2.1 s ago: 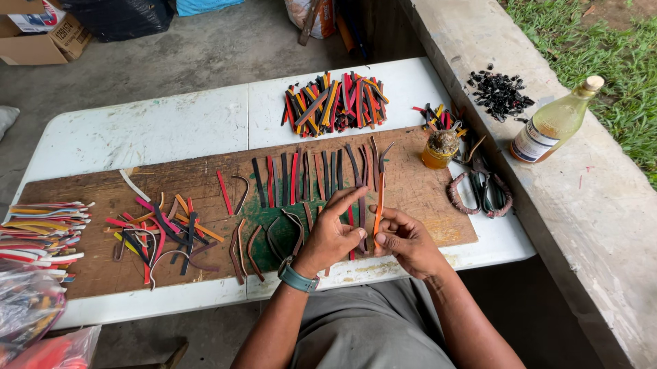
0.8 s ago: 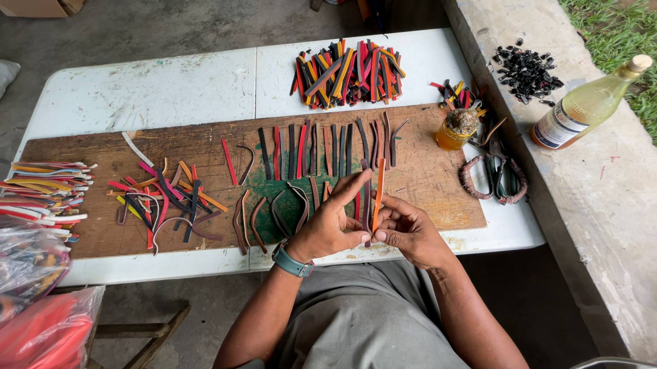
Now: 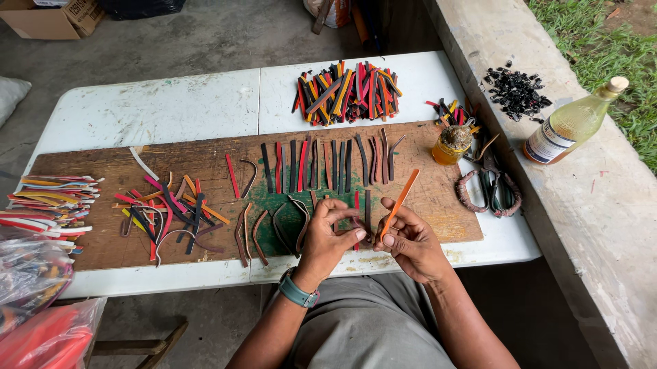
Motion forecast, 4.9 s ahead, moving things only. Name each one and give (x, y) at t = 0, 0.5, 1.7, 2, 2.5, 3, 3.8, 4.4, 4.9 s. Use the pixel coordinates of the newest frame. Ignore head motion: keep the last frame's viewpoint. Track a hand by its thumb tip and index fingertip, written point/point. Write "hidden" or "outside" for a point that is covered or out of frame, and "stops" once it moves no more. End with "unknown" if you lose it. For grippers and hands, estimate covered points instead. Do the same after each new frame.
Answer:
orange leather strip: (398, 203) (409, 178) (382, 202) (378, 205) (380, 211) (372, 213) (374, 220) (376, 225) (378, 228)
purplish-brown leather strip: (365, 228) (378, 229) (365, 201) (364, 197) (369, 205) (362, 211) (368, 216) (370, 222) (370, 222)
left hand: (363, 231)/(351, 205) (371, 253)/(377, 232) (368, 239)/(373, 205) (367, 238)/(373, 206) (366, 241)/(374, 214) (363, 232)/(365, 210) (367, 234)/(372, 216) (370, 233)/(373, 219) (370, 228)/(373, 219)
right hand: (386, 239)/(382, 203) (399, 211)/(396, 182) (381, 240)/(385, 205) (380, 240)/(386, 203) (374, 243)/(381, 207) (376, 240)/(383, 206) (378, 238)/(388, 199) (379, 237)/(385, 202) (382, 231)/(390, 206)

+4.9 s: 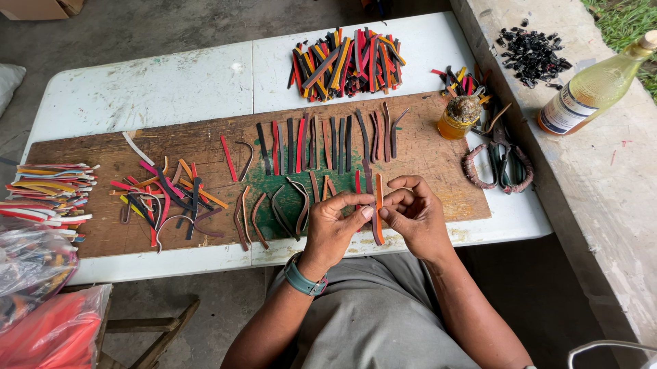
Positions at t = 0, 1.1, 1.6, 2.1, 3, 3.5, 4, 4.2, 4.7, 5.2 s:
orange leather strip: (380, 209) (382, 212) (378, 218) (378, 216) (378, 226) (377, 224) (383, 225) (380, 223) (390, 229) (386, 226)
purplish-brown leather strip: (372, 203) (378, 205) (370, 212) (371, 211) (373, 219) (370, 218) (379, 225) (375, 220) (383, 224) (379, 220)
left hand: (371, 209)/(374, 200) (364, 208)/(353, 187) (367, 214)/(359, 188) (369, 211)/(356, 188) (370, 212)/(368, 201) (368, 208)/(367, 197) (378, 204)/(377, 192) (379, 202)/(380, 190) (378, 195)/(372, 181) (375, 191)/(375, 182)
right hand: (384, 212)/(393, 186) (386, 210)/(396, 192) (382, 214)/(393, 203) (381, 211)/(396, 203) (382, 213)/(382, 200) (384, 209)/(386, 195) (385, 206)/(388, 189) (389, 207)/(389, 195) (395, 197)/(398, 191) (391, 198)/(391, 190)

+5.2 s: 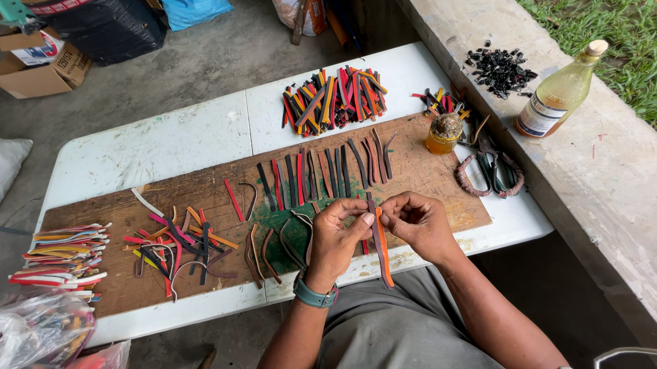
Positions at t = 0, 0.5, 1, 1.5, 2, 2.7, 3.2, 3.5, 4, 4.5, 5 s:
orange leather strip: (384, 246) (385, 249) (387, 259) (383, 245) (383, 239) (345, 163) (320, 104) (312, 101) stops
purplish-brown leather strip: (377, 241) (378, 246) (381, 258) (378, 243) (378, 236) (341, 162) (323, 103) (315, 101) stops
dark gray-brown leather strip: (386, 156) (386, 156) (386, 156) (386, 156) (386, 156) (386, 156) (386, 156) (386, 156) (406, 168) (320, 239) (309, 251)
left hand: (369, 214)/(368, 206) (371, 218)/(370, 210) (371, 226)/(371, 219) (368, 223)/(366, 215) (371, 230)/(362, 216) (343, 182)/(334, 168) (314, 114)/(306, 110) (291, 145)/(285, 138) (278, 212)/(276, 203) (315, 232)/(316, 226) (304, 243)/(297, 239)
right hand: (385, 219)/(384, 211) (385, 215)/(386, 213) (379, 225)/(381, 224) (385, 230)/(380, 228) (385, 223)/(383, 221) (424, 188)/(419, 183) (413, 191)/(414, 180) (383, 162)/(388, 159) (410, 168)/(411, 170) (345, 236)/(344, 233) (385, 215)/(388, 212)

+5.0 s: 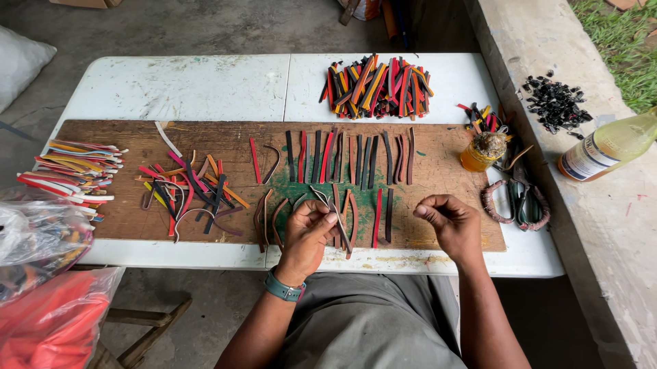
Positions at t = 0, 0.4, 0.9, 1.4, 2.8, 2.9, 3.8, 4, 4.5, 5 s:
dark gray-brown leather strip: (340, 225) (308, 214) (319, 216) (357, 216) (414, 211) (409, 203) (417, 211) (418, 211) (423, 212) (424, 214)
red leather strip: (378, 217) (378, 217) (373, 218) (434, 188) (419, 212) (421, 206) (418, 210) (421, 211) stops
left hand: (331, 217)/(325, 212) (305, 215)/(303, 200) (320, 221)/(316, 196) (354, 227)/(356, 194) (402, 234)/(414, 195) (398, 230)/(408, 190) (406, 237)/(413, 182) (407, 236)/(413, 180) (410, 237)/(418, 182) (410, 237)/(419, 184)
right hand: (418, 210)/(422, 209) (397, 198)/(386, 193) (385, 197)/(377, 199) (428, 214)/(424, 205) (417, 242)/(414, 207) (419, 243)/(417, 204) (414, 245)/(417, 203) stops

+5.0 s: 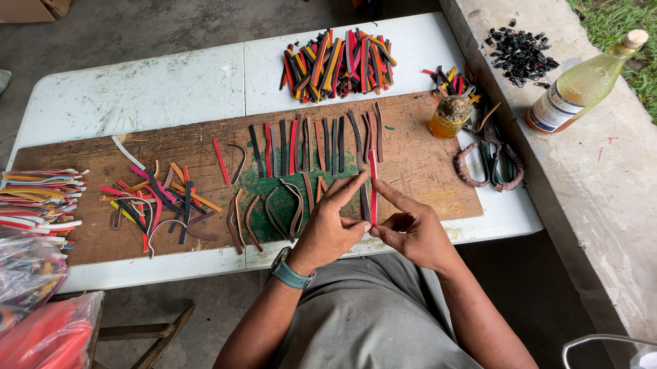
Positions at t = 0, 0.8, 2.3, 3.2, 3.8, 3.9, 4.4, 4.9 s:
dark gray-brown leather strip: (364, 200) (356, 200) (356, 195) (360, 204) (359, 209) (359, 209) (358, 215) (362, 211)
red leather strip: (374, 191) (372, 186) (367, 199) (366, 211) (365, 212) (365, 212) (363, 214) (367, 209)
left hand: (367, 222)/(367, 168) (357, 214)/(352, 165) (358, 209)/(357, 169) (357, 209)/(362, 182) (358, 210)/(359, 186) stops
right hand: (374, 233)/(375, 182) (370, 220)/(382, 181) (372, 211)/(385, 186) (372, 211)/(379, 183) (371, 213)/(377, 189) (371, 213)/(377, 189) (367, 216)/(374, 190) (371, 206)/(380, 183)

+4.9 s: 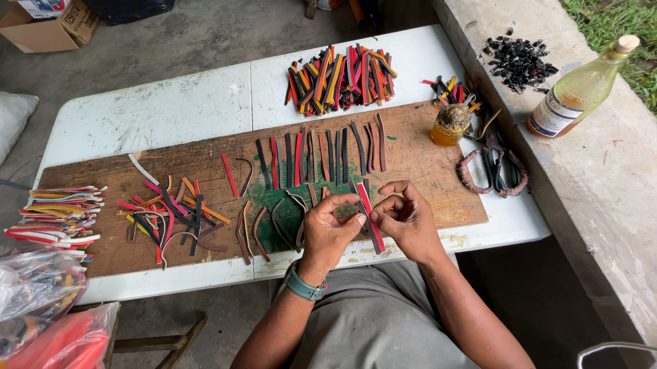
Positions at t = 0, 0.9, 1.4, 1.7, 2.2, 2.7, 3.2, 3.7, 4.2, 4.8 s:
dark gray-brown leather strip: (366, 219) (366, 221) (367, 225) (367, 228) (365, 231) (366, 231) (365, 233) (365, 241) (361, 235) (366, 239)
red leather strip: (372, 217) (371, 219) (372, 223) (372, 226) (370, 229) (372, 230) (371, 232) (370, 241) (367, 236) (372, 239)
left hand: (362, 216)/(359, 197) (361, 215)/(357, 197) (364, 218)/(362, 199) (363, 223)/(364, 209) (363, 216)/(362, 210) (364, 216)/(362, 207) (358, 216)/(351, 193) (366, 220)/(361, 201) (363, 207)/(366, 197) (368, 208)/(369, 199)
right hand: (375, 215)/(383, 192) (373, 216)/(383, 198) (372, 219)/(380, 198) (375, 218)/(382, 189) (375, 217)/(386, 199) (373, 218)/(385, 203) (372, 222)/(379, 202) (374, 218)/(374, 196) (380, 211)/(377, 207) (379, 210)/(376, 205)

